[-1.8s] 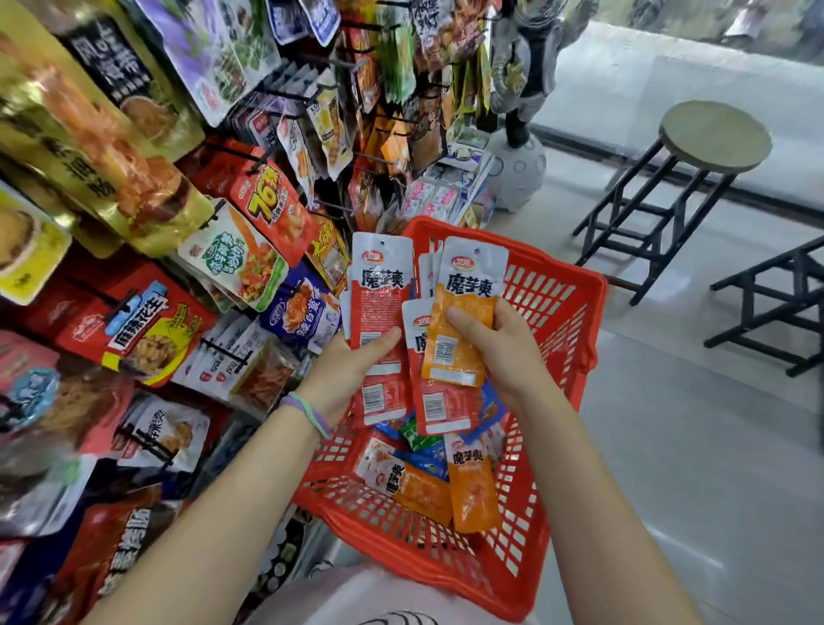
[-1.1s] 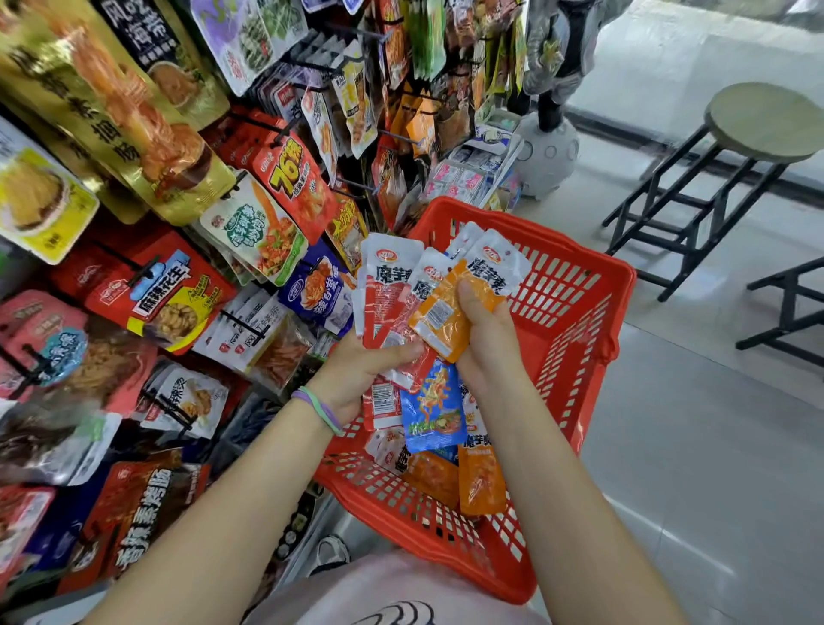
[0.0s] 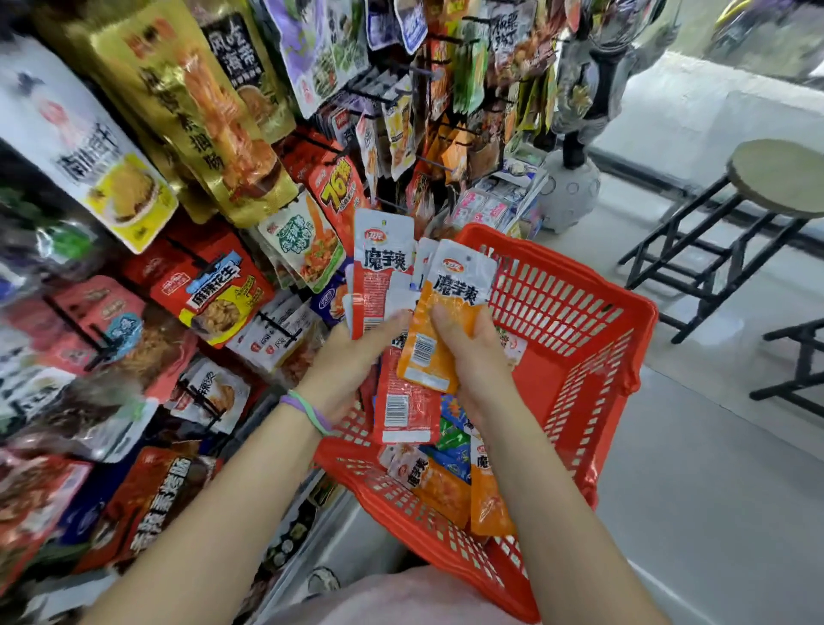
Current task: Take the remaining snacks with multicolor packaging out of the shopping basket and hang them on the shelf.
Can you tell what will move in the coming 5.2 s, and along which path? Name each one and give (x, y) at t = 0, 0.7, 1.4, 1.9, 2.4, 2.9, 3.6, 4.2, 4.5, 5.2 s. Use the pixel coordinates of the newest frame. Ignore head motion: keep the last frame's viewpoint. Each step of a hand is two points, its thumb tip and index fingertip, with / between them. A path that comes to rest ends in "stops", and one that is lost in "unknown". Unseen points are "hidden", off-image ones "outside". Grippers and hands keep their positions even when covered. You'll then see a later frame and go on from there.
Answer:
red konjac snack packet: (381, 277) outside hidden hidden hidden hidden hidden hidden hidden hidden

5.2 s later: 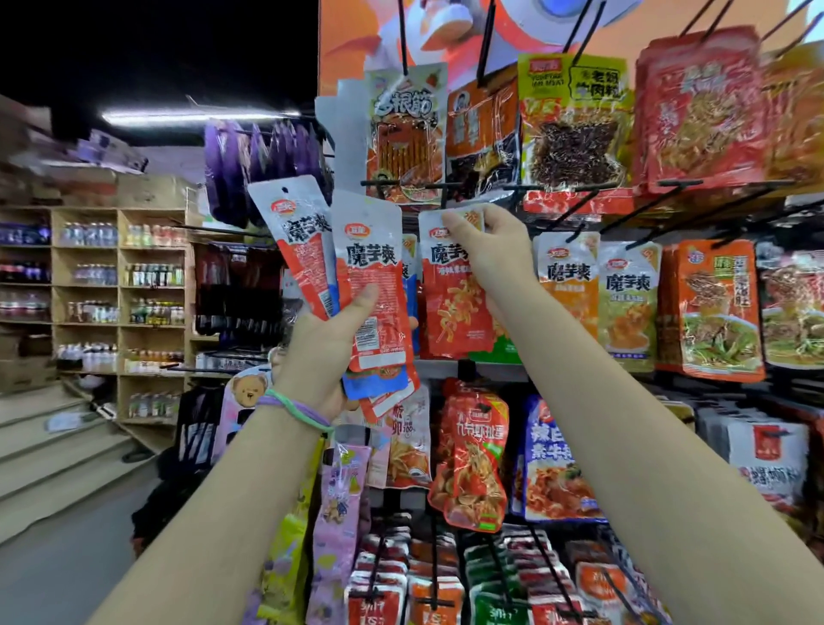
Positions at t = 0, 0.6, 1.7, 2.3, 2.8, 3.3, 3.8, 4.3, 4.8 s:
red konjac snack packet: (456, 283) (440, 284) (392, 334) stops
red konjac snack packet: (372, 280) (372, 281) (418, 305) (451, 285) (411, 543) hidden hidden hidden hidden
blue konjac snack packet: hidden hidden (380, 279) (369, 283) (364, 286) (419, 298) (430, 312) (379, 281) (366, 282)
blue konjac snack packet: hidden hidden (389, 381) (377, 381) (374, 383) (366, 331) (315, 328) (294, 331) (305, 324)
red konjac snack packet: (301, 245) (301, 248) (312, 241) (302, 253) (300, 258) (308, 254) (238, 257) (227, 259) (251, 248)
left hand: (374, 290)/(382, 280) (375, 292)/(379, 282) (386, 288)/(393, 267) (369, 288)/(377, 281) (369, 292)/(381, 286) (384, 301)/(394, 297) (317, 296)/(350, 312) (298, 299)/(328, 315) (314, 301)/(329, 284)
right hand: (442, 206)/(451, 234) (438, 207)/(448, 232) (400, 270)/(414, 250) (442, 211)/(446, 233) (444, 233)/(450, 237) (420, 267)/(421, 257) (422, 244)/(425, 259) (377, 218)/(384, 228) (391, 212)/(384, 236)

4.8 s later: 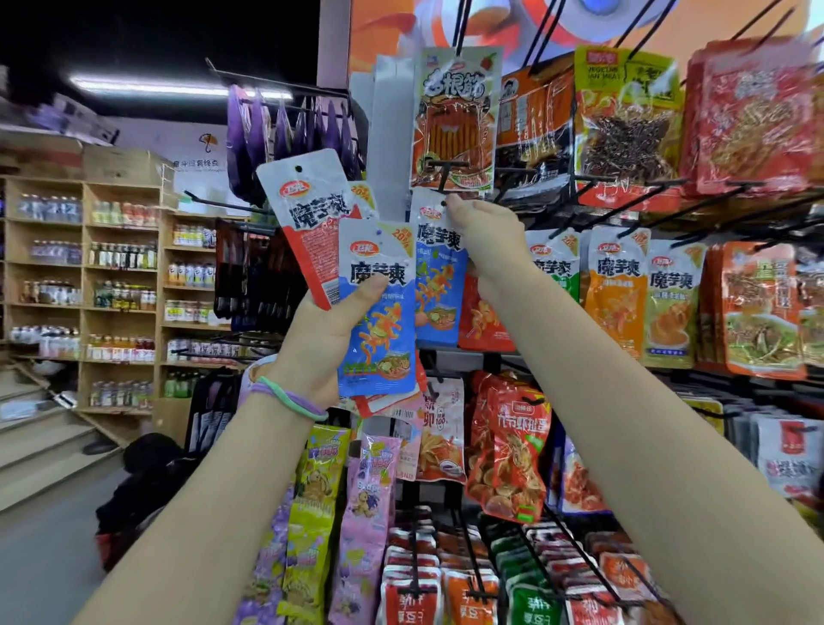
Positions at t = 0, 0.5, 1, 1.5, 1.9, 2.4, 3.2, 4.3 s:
blue konjac snack packet: (377, 308) (379, 305) (427, 289) (431, 266) (430, 266) (418, 276) hidden hidden
red konjac snack packet: (313, 224) (308, 226) (330, 258) (338, 258) (341, 256) (342, 253) (499, 306) (506, 275)
red konjac snack packet: hidden hidden (362, 367) (333, 370) (328, 372) (319, 380) (489, 335) (463, 336)
left hand: (383, 284)/(385, 268) (390, 282)/(387, 276) (360, 270)/(376, 277) (357, 286)/(365, 278) (362, 286)/(368, 275) (358, 286)/(362, 275) (462, 258)/(450, 247) (430, 272)/(428, 264)
right hand: (451, 197)/(440, 222) (463, 227)/(461, 221) (444, 242)/(449, 231) (431, 206)/(437, 204) (439, 197)/(433, 201) (462, 222)/(462, 203) (479, 268)/(514, 297) (502, 202)/(507, 223)

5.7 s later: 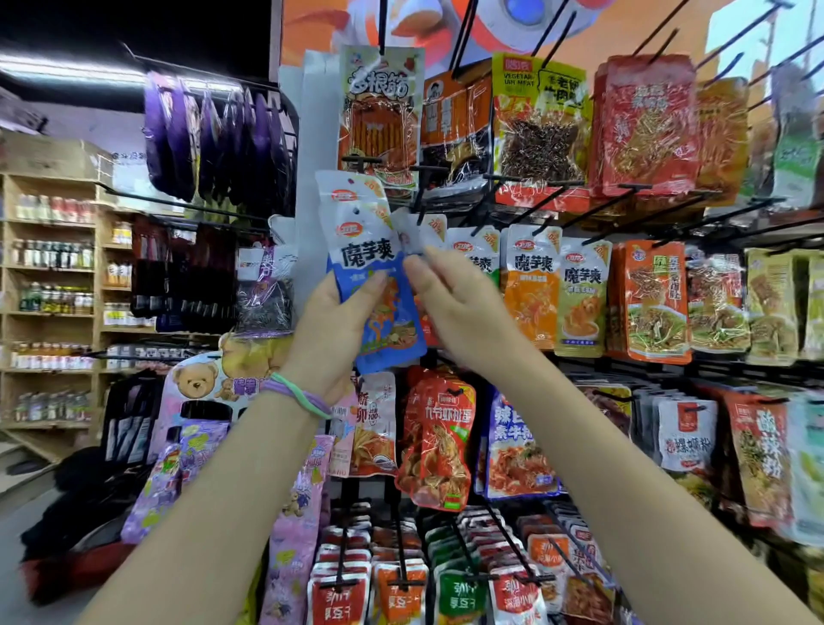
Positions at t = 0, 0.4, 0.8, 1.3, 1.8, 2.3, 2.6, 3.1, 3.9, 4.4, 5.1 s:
red konjac snack packet: (416, 277) (429, 306) (428, 272) (417, 269) (387, 309) stops
blue konjac snack packet: (376, 290) (353, 295) (350, 284) (345, 283) (357, 280) (382, 267) (369, 263) (364, 277) hidden hidden hidden
blue konjac snack packet: (350, 196) (336, 202) (328, 195) (321, 193) (308, 242) (270, 270) (259, 273) (280, 282) (356, 265) (358, 265) (358, 273)
left hand: (376, 278)/(389, 269) (361, 274)/(376, 277) (355, 267)/(370, 266) (353, 269)/(364, 263) (361, 278)/(360, 268) (278, 268)/(299, 275) (272, 271)/(291, 277) (292, 283)/(307, 288) (361, 181)/(357, 218) (357, 199)/(360, 210) (360, 270)/(355, 232)
right hand: (409, 257)/(406, 261) (412, 250)/(441, 275) (423, 199)/(427, 218) (413, 198)/(421, 211) (393, 207)/(404, 239) (364, 185)/(368, 217) (354, 194)/(359, 207) (375, 227)/(385, 221) (358, 192)/(362, 203) (371, 194)/(370, 221) (368, 270)/(379, 227)

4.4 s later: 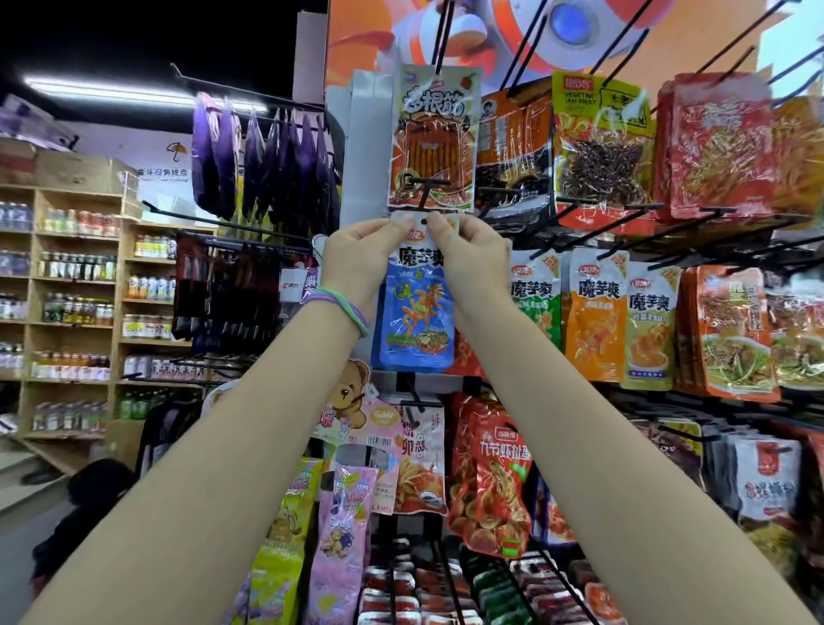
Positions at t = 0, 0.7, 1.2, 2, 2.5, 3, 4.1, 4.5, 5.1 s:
red konjac snack packet: hidden hidden hidden outside outside outside outside (546, 345) (487, 297)
left hand: (417, 222)/(419, 233) (417, 296)/(409, 255) (407, 328)/(399, 283) outside unknown
right hand: (433, 217)/(429, 244) (425, 295)/(435, 250) (455, 336)/(457, 297) outside unknown

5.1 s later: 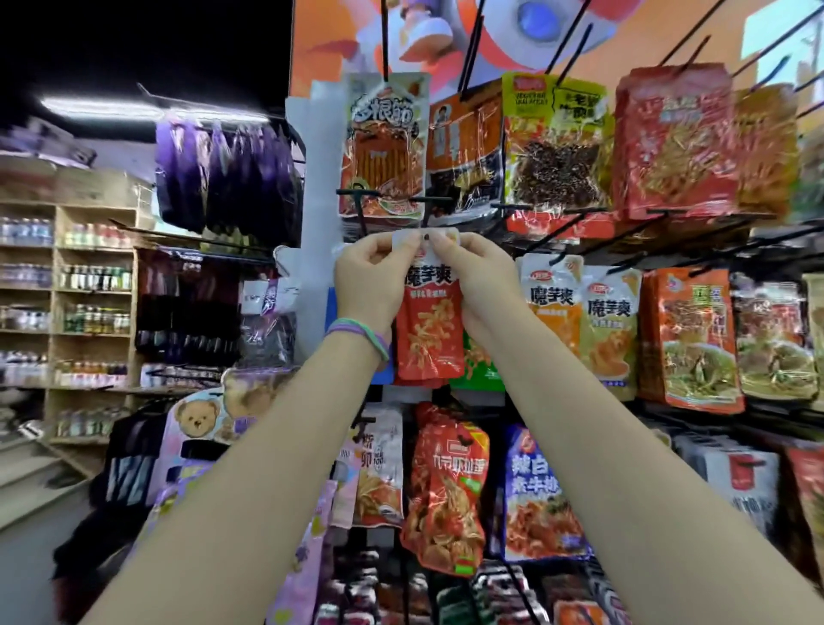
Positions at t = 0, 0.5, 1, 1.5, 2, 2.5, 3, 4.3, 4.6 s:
left hand: (413, 232)/(415, 246) (408, 296)/(403, 266) (433, 327)/(431, 282) outside outside outside outside unknown
right hand: (428, 234)/(431, 252) (426, 301)/(436, 254) (466, 345)/(462, 312) outside outside unknown

